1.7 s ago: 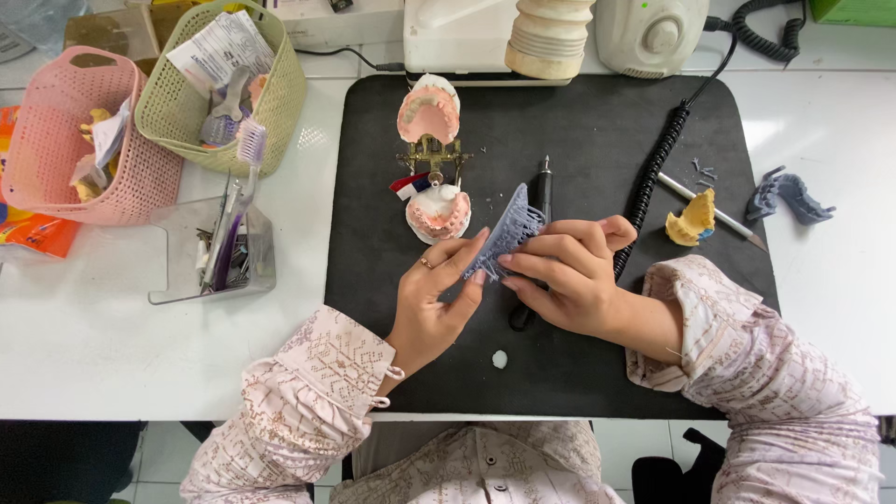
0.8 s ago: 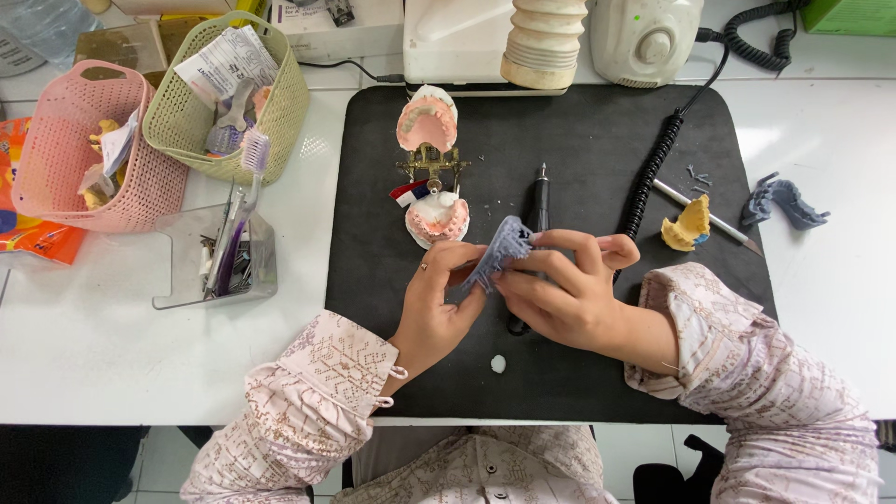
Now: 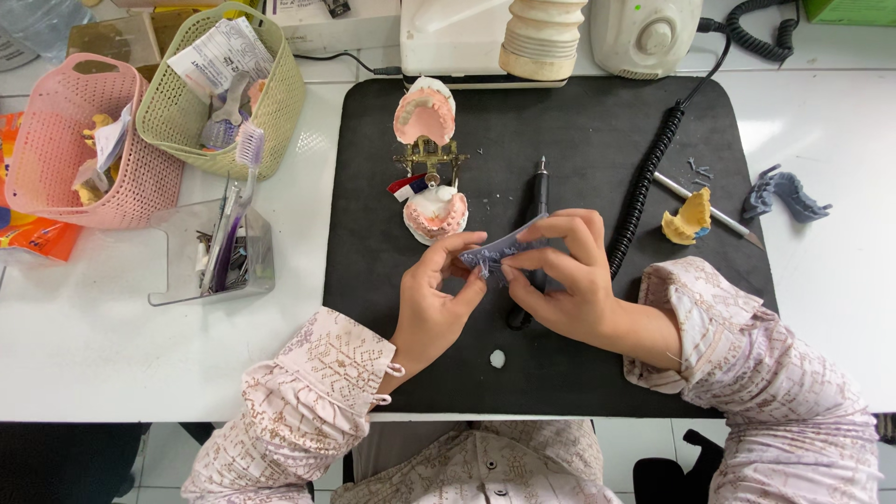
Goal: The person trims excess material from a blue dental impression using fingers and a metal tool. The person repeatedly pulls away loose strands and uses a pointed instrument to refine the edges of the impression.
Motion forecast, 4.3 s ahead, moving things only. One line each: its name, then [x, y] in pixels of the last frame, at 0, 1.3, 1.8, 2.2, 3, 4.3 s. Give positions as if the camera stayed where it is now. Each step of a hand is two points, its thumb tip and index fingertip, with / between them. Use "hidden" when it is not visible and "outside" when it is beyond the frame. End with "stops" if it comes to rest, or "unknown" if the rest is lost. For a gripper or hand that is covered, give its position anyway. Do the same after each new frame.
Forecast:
blue dental impression with thin strands: [498, 251] [478, 228] [502, 251] [508, 258] [511, 261] [507, 278]
left hand: [485, 272]/[483, 237] [455, 249]/[449, 212] [477, 262]/[479, 237] [482, 268]/[479, 253] [491, 281]/[489, 267] [498, 292]/[485, 284]

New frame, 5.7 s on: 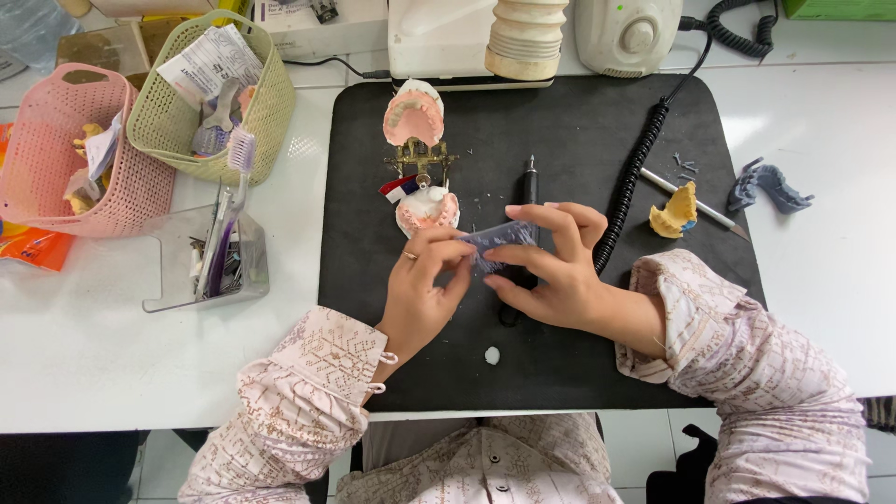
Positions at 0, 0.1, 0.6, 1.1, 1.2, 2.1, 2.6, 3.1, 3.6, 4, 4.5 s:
blue dental impression with thin strands: [500, 244] [506, 256] [500, 260] [495, 276] [498, 274] [490, 249] [499, 249] stops
left hand: [472, 259]/[468, 247] [479, 271]/[476, 259] [484, 281]/[471, 277] [491, 288]/[479, 285] [482, 276]/[470, 275] [460, 255]/[464, 237] [477, 268]/[475, 244] [483, 273]/[483, 247] [481, 271]/[477, 259] stops
right hand: [489, 278]/[495, 256] [485, 281]/[494, 261] [497, 276]/[502, 268] [499, 280]/[513, 276] [508, 277]/[523, 277] [499, 267]/[499, 254] [490, 276]/[496, 260] [501, 267]/[502, 256] stops

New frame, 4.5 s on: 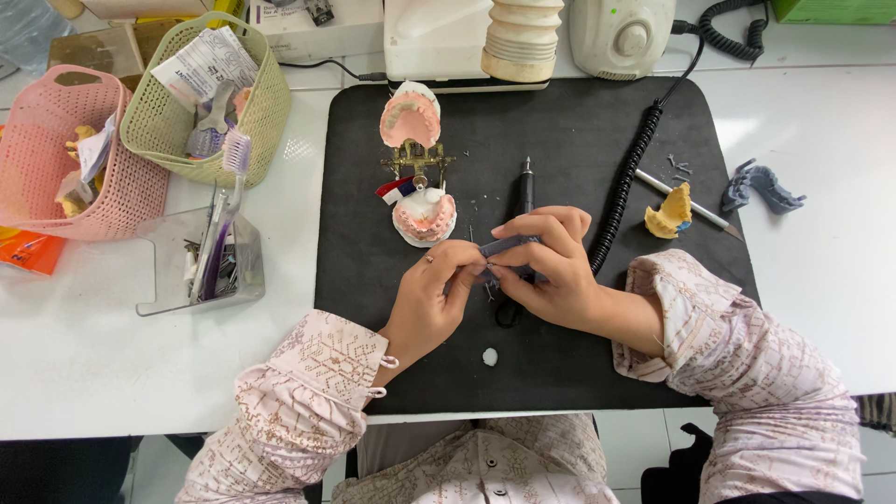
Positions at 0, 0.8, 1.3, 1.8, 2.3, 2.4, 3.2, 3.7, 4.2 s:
blue dental impression with thin strands: [500, 255] [497, 266] [497, 261] [487, 262] [476, 232] [472, 229] [502, 267] stops
left hand: [481, 266]/[481, 260] [483, 270]/[484, 263] [486, 276]/[476, 264] [467, 257]/[469, 255] [439, 237]/[439, 225] [434, 236]/[432, 226] [478, 267]/[478, 256] [452, 252]/[457, 266] [483, 272]/[482, 252]
right hand: [495, 270]/[501, 263] [497, 274]/[501, 266] [492, 275]/[498, 272] [499, 275]/[508, 275] [515, 273]/[512, 264] [511, 272]/[505, 264] [488, 281]/[500, 259] [502, 259]/[507, 249] [500, 264]/[505, 258]

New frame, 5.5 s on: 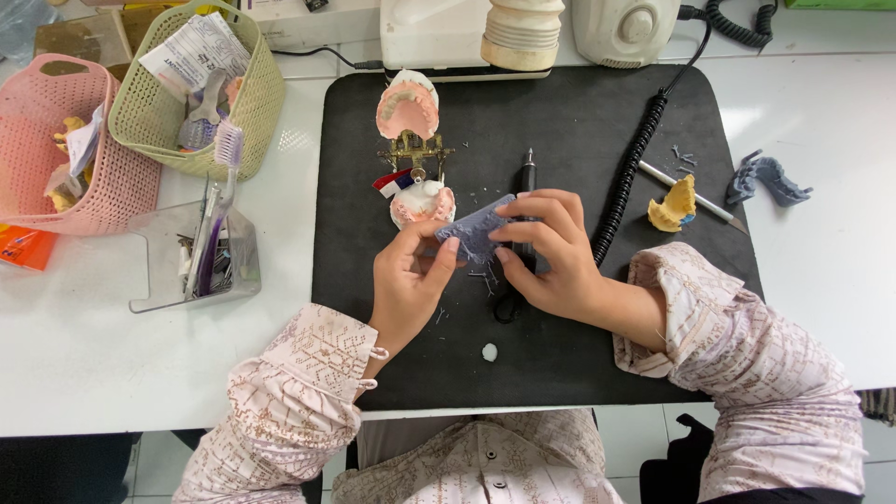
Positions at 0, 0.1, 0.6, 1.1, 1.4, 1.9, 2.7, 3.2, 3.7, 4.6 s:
blue dental impression with thin strands: [477, 231] [479, 239] [480, 248] [482, 250] [483, 241] [494, 235] [488, 231] [485, 235] [491, 235] [484, 241]
left hand: [454, 244]/[455, 230] [461, 252]/[461, 239] [468, 257]/[465, 245] [468, 262]/[463, 249] [469, 261]/[462, 244] [477, 265]/[473, 248] [472, 262]/[466, 246] [474, 267]/[466, 247] [476, 279]/[482, 262] [472, 261]/[472, 251]
right hand: [503, 250]/[498, 237] [498, 249]/[497, 232] [496, 248]/[504, 236] [499, 251]/[505, 237] [494, 272]/[499, 254] [500, 259]/[504, 253] [499, 259]/[502, 255] [494, 260]/[499, 252] [505, 256]/[505, 258] [496, 253]/[498, 250]

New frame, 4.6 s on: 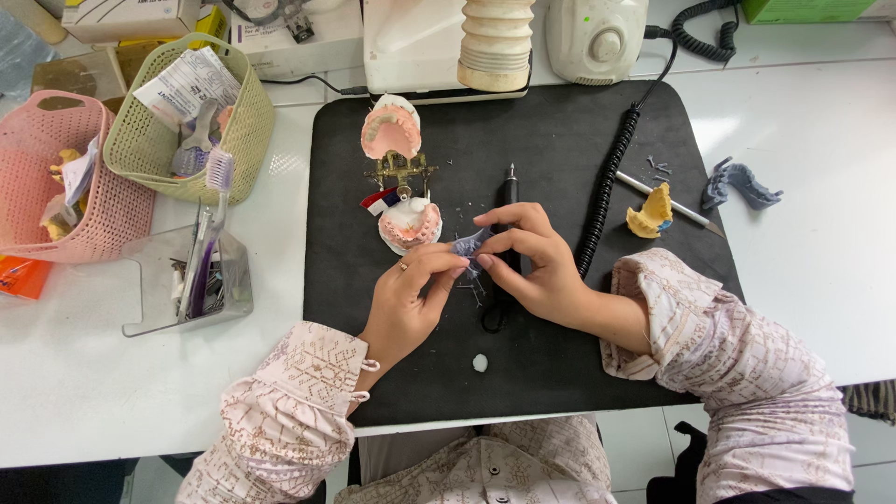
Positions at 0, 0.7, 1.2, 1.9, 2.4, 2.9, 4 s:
blue dental impression with thin strands: [470, 251] [469, 262] [452, 241] [462, 248] [466, 255] [449, 242] [446, 241]
left hand: [460, 270]/[459, 261] [456, 268]/[460, 262] [425, 245]/[428, 232] [444, 256]/[441, 241] [455, 261]/[447, 245] [421, 243]/[415, 225] [424, 249]/[416, 228]
right hand: [482, 262]/[484, 258] [486, 268]/[492, 269] [496, 258]/[493, 260] [476, 282]/[480, 261] [477, 272]/[482, 262] [484, 268]/[484, 265] [480, 265]/[483, 237]

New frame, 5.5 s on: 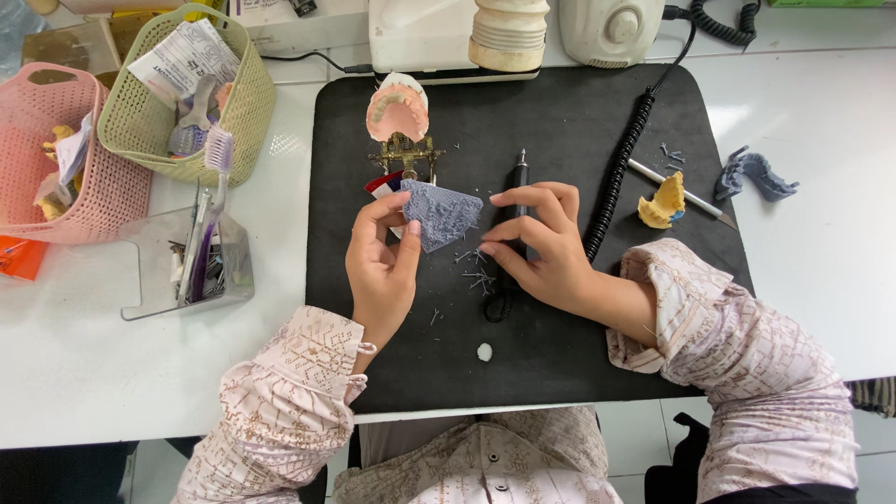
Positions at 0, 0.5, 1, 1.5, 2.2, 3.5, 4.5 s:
blue dental impression with thin strands: [440, 214] [455, 226] [451, 240] [429, 231] [448, 237] [437, 230] [444, 229]
left hand: [416, 227]/[406, 197] [430, 239]/[433, 220] [483, 281]/[476, 248] [457, 249]/[448, 233] [469, 270]/[470, 231] [453, 252]/[448, 215] [461, 256]/[446, 212]
right hand: [483, 248]/[493, 240] [487, 241]/[483, 228] [484, 265]/[482, 254] [508, 222]/[499, 221] [480, 265]/[467, 256] [489, 252]/[482, 242] [514, 229]/[508, 225]

